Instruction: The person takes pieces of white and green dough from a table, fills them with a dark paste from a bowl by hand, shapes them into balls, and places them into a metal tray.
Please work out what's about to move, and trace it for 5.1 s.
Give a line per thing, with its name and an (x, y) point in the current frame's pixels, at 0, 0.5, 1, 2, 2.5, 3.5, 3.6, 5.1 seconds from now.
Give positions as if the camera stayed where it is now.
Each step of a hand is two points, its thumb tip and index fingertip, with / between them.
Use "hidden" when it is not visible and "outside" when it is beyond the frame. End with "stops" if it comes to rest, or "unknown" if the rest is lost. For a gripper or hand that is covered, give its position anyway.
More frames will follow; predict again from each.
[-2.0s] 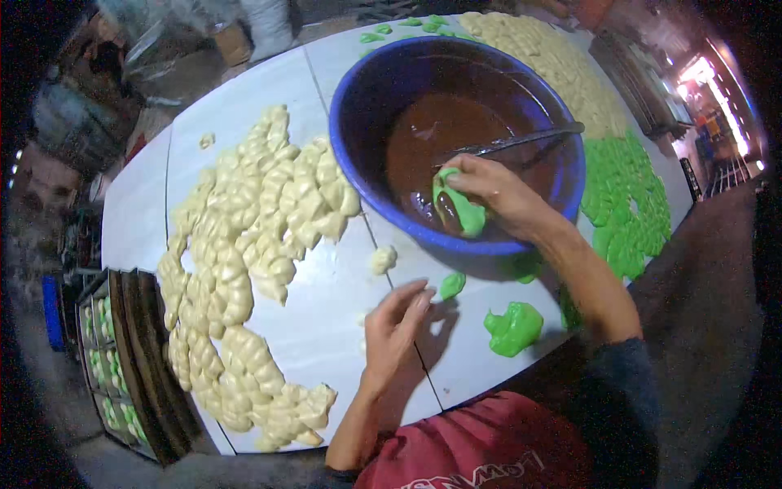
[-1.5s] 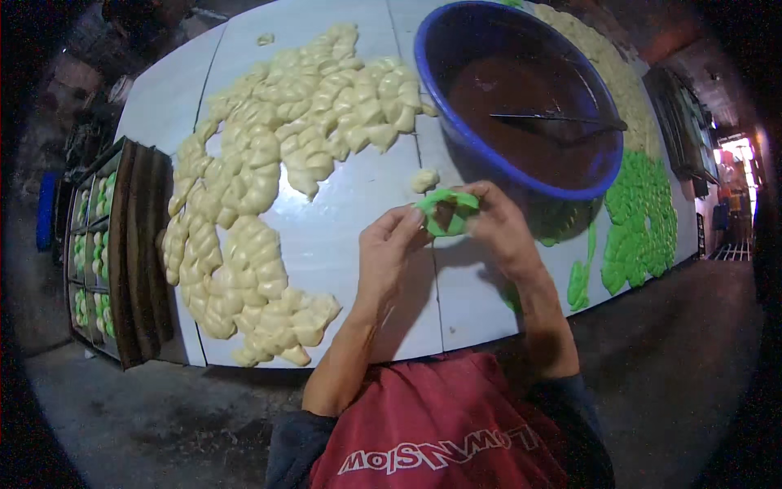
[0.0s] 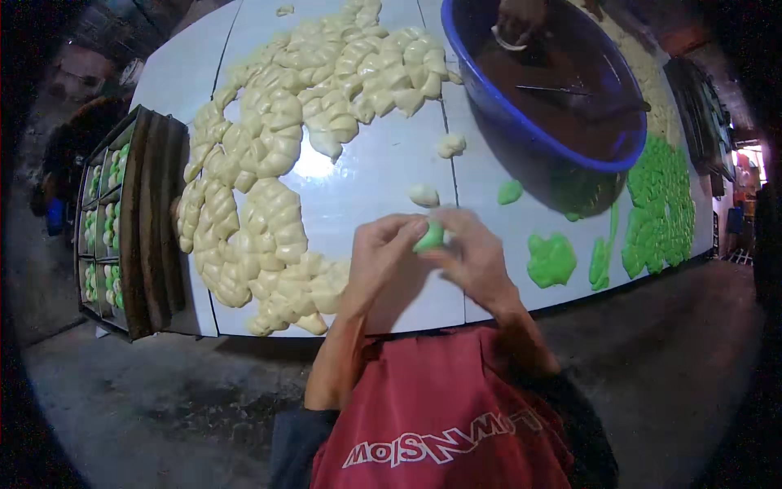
green dough piece: (429, 237) (433, 206) (432, 198) (117, 213) (101, 164) (85, 191) (85, 191) hidden
white dough ball: (424, 196) (424, 196) (436, 182) (127, 192) hidden hidden hidden hidden
white dough ball: (425, 223) (425, 223) (429, 217) (131, 229) (114, 165) hidden hidden hidden
left hand: (429, 221)/(431, 215) (432, 171)/(419, 148) (445, 234)/(409, 184) (167, 254)/(102, 232) (114, 288)/(98, 279) (100, 316)/(97, 310) (102, 318)/(98, 312) (331, 266)/(333, 259)
right hand: (436, 241)/(442, 217) (440, 207)/(453, 196) (437, 184)/(439, 168) (141, 210)/(146, 178) (108, 165)/(115, 142) (148, 141)/(166, 108) (180, 144)/(197, 111) (365, 285)/(369, 279)

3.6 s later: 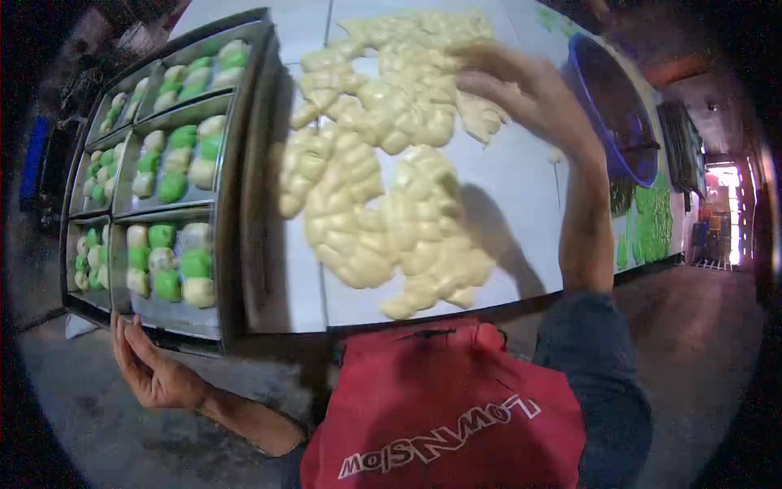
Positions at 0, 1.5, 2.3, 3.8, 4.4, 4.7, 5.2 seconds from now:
white dough piece: hidden (490, 263) (492, 263) (566, 221) (589, 123) (551, 133) (613, 150)
left hand: (134, 320)/(124, 308) (476, 246)/(474, 241) (490, 273)/(489, 225) (597, 235)/(571, 179) (572, 212)/(564, 188) (556, 201)/(548, 186) (596, 177)/(586, 172)
right hand: (462, 83)/(453, 59) (508, 262)/(505, 258) (497, 266)/(487, 255) (583, 223)/(576, 208) (600, 127)/(596, 123) (563, 136)/(560, 135) (628, 133)/(620, 130)

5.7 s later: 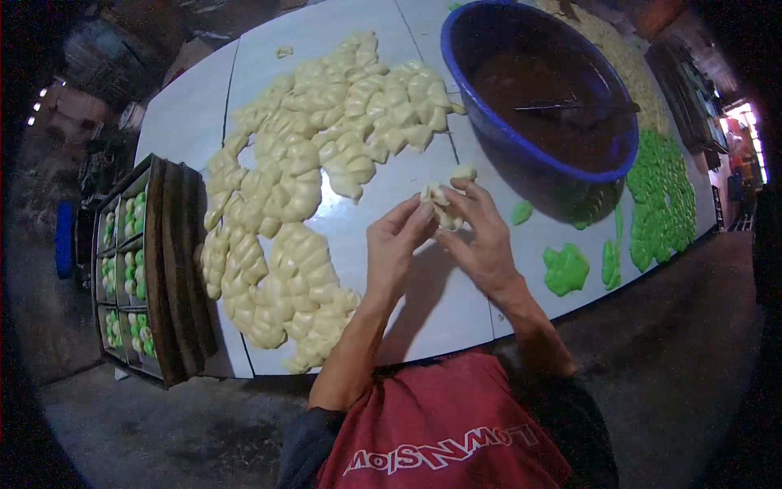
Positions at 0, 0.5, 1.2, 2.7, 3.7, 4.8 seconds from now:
white dough piece: (441, 207) (415, 225) (426, 242) (426, 249) stops
white dough piece: hidden hidden hidden (373, 325) (412, 304) (385, 311)
left hand: (424, 205)/(425, 196) (404, 211)/(410, 202) (417, 232)/(421, 223) (342, 325)/(333, 308) (377, 329)/(367, 303) (368, 321)/(337, 264)
right hand: (440, 227)/(449, 186) (415, 249)/(412, 220) (431, 219)/(434, 222) (393, 332)/(389, 320) (431, 286)/(418, 280) (392, 313)/(395, 301)

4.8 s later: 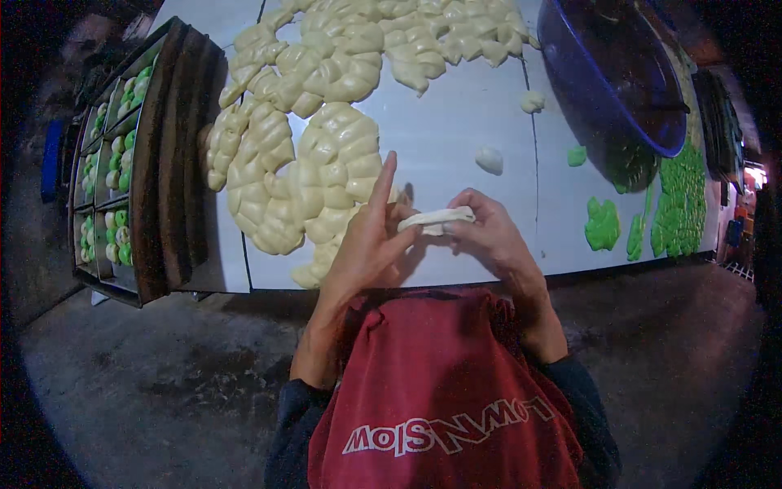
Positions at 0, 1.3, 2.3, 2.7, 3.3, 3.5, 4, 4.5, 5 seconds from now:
white dough piece: (436, 220) (448, 209) (485, 206) (562, 206) (582, 127) (585, 110) (589, 77) (573, 108) (522, 123)
left hand: (415, 228)/(390, 155) (423, 227)/(428, 211) (468, 220)/(448, 173) (570, 234)/(544, 152) (458, 165)/(454, 156) (455, 164)/(452, 158) (474, 159)/(472, 152) (548, 99)/(548, 108) (516, 110)/(510, 107)
right hand: (444, 223)/(445, 212) (435, 217)/(434, 205) (479, 209)/(490, 190) (563, 204)/(556, 189) (573, 69)/(569, 59) (552, 61)/(548, 53) (579, 57)/(570, 61) (587, 108)/(578, 94) (517, 134)/(514, 117)

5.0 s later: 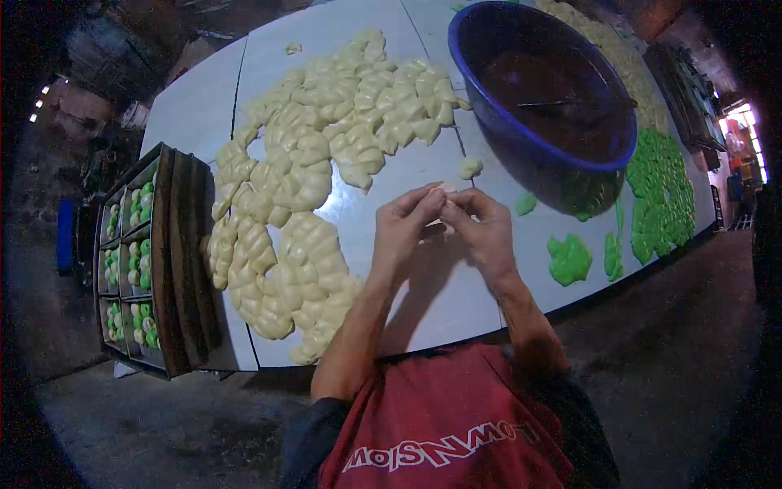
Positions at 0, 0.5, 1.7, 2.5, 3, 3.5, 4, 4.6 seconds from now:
white dough piece: (442, 202) (458, 210) (439, 211) (433, 232) (436, 224) stops
green dough piece: (612, 260) (612, 260) (612, 260) (612, 260) (612, 260) (620, 267) (618, 275) (613, 276)
left hand: (436, 191)/(438, 185) (450, 212)/(456, 200) (420, 195)/(433, 202) (431, 273)/(424, 244) (494, 266)/(497, 238) (604, 261)/(608, 248) (601, 263)/(608, 260) (607, 251)/(619, 238)
right hand: (444, 211)/(441, 195) (456, 224)/(462, 208) (449, 221)/(450, 202) (437, 241)/(434, 227) (614, 274)/(624, 271) (623, 277)/(621, 274) (608, 272)/(612, 270) (601, 289)/(611, 285)

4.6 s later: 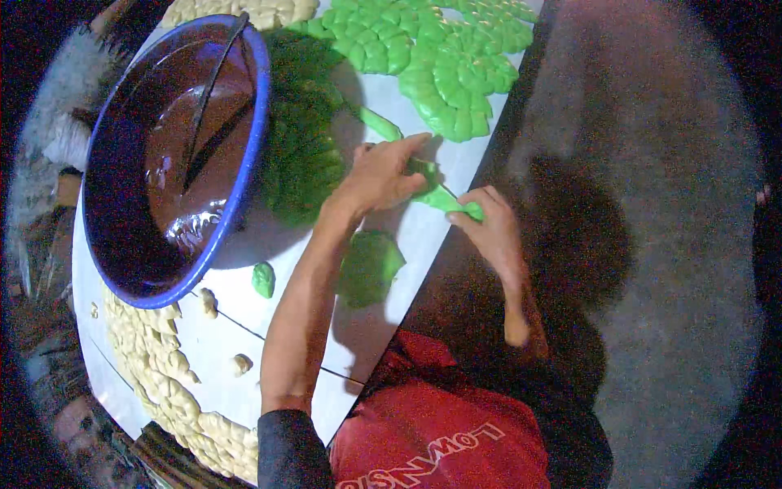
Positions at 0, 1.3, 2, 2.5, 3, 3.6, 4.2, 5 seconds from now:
green dough piece: (450, 203) (503, 222) (363, 280) (153, 276) (177, 247) (152, 338) (200, 382) (221, 394)
left hand: (417, 180)/(422, 144) (454, 230)/(466, 180) (397, 320)/(329, 225) (283, 340)/(248, 296) (250, 357)/(242, 337) (173, 337)/(180, 304) (192, 373)/(196, 349) (216, 389)/(216, 364)
right hand: (458, 213)/(467, 196) (526, 227)/(510, 195) (371, 275)/(381, 221) (160, 268)/(156, 250) (187, 240)/(182, 233) (132, 291)/(135, 287) (208, 372)/(201, 360) (210, 374)/(217, 359)

